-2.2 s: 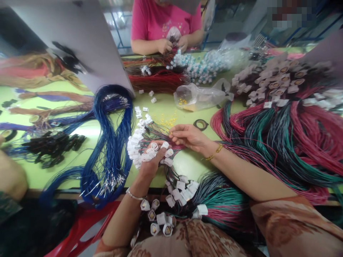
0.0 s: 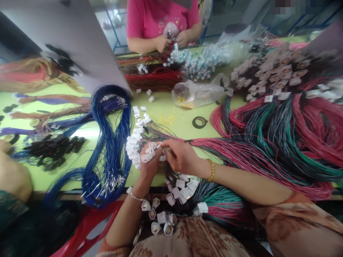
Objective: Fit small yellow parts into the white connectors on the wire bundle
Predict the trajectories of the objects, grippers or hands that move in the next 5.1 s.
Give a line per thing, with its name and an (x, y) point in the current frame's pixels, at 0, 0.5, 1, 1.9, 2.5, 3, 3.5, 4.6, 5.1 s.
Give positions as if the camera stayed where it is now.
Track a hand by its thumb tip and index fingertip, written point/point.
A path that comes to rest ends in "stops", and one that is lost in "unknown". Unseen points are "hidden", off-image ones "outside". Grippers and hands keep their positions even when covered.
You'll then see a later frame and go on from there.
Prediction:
left hand: (162, 146)/(161, 147) (163, 144)/(157, 143) (161, 143)/(160, 136) (166, 149)/(167, 141) (162, 148)/(163, 142) (155, 142)/(163, 146) (168, 155)/(162, 152) (165, 160)/(167, 149) (162, 159)/(159, 156)
right hand: (166, 150)/(158, 146) (171, 126)/(171, 126) (170, 124)/(173, 123) (170, 144)/(168, 147) (169, 151)/(163, 151) (170, 152)/(167, 156) (176, 151)/(174, 155) (164, 142)/(165, 140) (167, 150)/(164, 155)

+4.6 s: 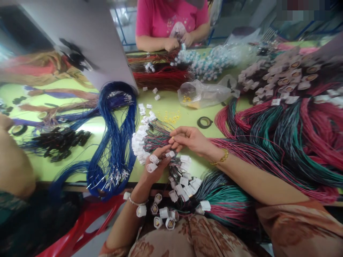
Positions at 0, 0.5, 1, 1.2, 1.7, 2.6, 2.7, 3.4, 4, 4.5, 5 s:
small yellow insert: hidden hidden hidden hidden hidden hidden (177, 128) (174, 142) hidden hidden hidden
left hand: (170, 158)/(172, 147) (167, 156)/(164, 153) (167, 156)/(164, 156) (168, 155)/(165, 156) (167, 155)/(165, 154) (165, 147)/(165, 149) (166, 148)/(164, 144) (171, 155)/(168, 148) (169, 156)/(167, 150) (170, 156)/(167, 150) (174, 155)/(170, 150)
right hand: (171, 140)/(171, 137) (173, 147)/(170, 151) (173, 150)/(174, 150) (174, 151)/(175, 150) (172, 155)/(166, 152) (179, 129)/(177, 130) (177, 129)/(178, 129) (173, 145)/(173, 140) (171, 150)/(168, 154) (173, 152)/(169, 154) (180, 129)/(175, 130)

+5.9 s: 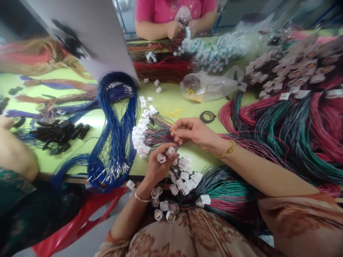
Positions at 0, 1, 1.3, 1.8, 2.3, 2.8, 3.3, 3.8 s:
multicolored wire bundle with white connectors: (155, 137) (156, 137) (157, 136) (157, 135) (154, 139) (150, 134) (150, 128) (152, 123)
left hand: (177, 153)/(174, 148) (169, 163)/(175, 155) (170, 163)/(176, 155) (173, 160)/(179, 151) (184, 171)/(189, 160) (207, 185)/(201, 167) (156, 151)/(149, 143) (162, 129)/(155, 122)
right hand: (172, 134)/(172, 131) (173, 153)/(167, 157) (173, 153)/(173, 158) (174, 158)/(167, 154) (167, 147)/(165, 145) (160, 137)/(160, 136) (163, 135)/(164, 136) (174, 128)/(170, 128)

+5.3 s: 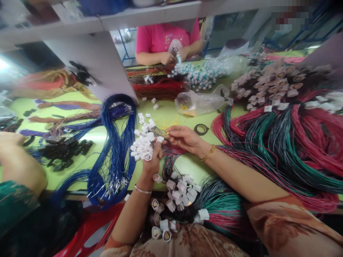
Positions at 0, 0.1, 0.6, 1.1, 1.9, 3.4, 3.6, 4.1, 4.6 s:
right hand: (168, 135)/(167, 132) (168, 136)/(168, 134) (166, 137)/(166, 134) (168, 139)/(164, 143) (163, 155)/(156, 152) (168, 158)/(166, 158) (168, 157)/(168, 156) (169, 156)/(171, 155) (169, 154)/(171, 157)

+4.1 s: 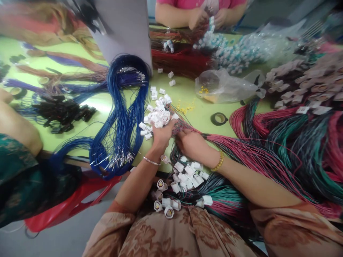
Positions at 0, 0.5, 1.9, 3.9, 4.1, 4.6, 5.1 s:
right hand: (179, 140)/(180, 139) (179, 137)/(180, 141) (187, 120)/(187, 120) (194, 112)/(190, 112) (187, 115)/(184, 114) (189, 112)/(186, 113) (188, 108)/(188, 110)

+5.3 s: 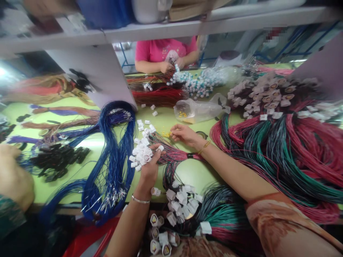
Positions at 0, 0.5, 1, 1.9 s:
right hand: (170, 133)/(172, 131) (168, 135)/(169, 133) (165, 147)/(163, 150) (163, 150)/(161, 148)

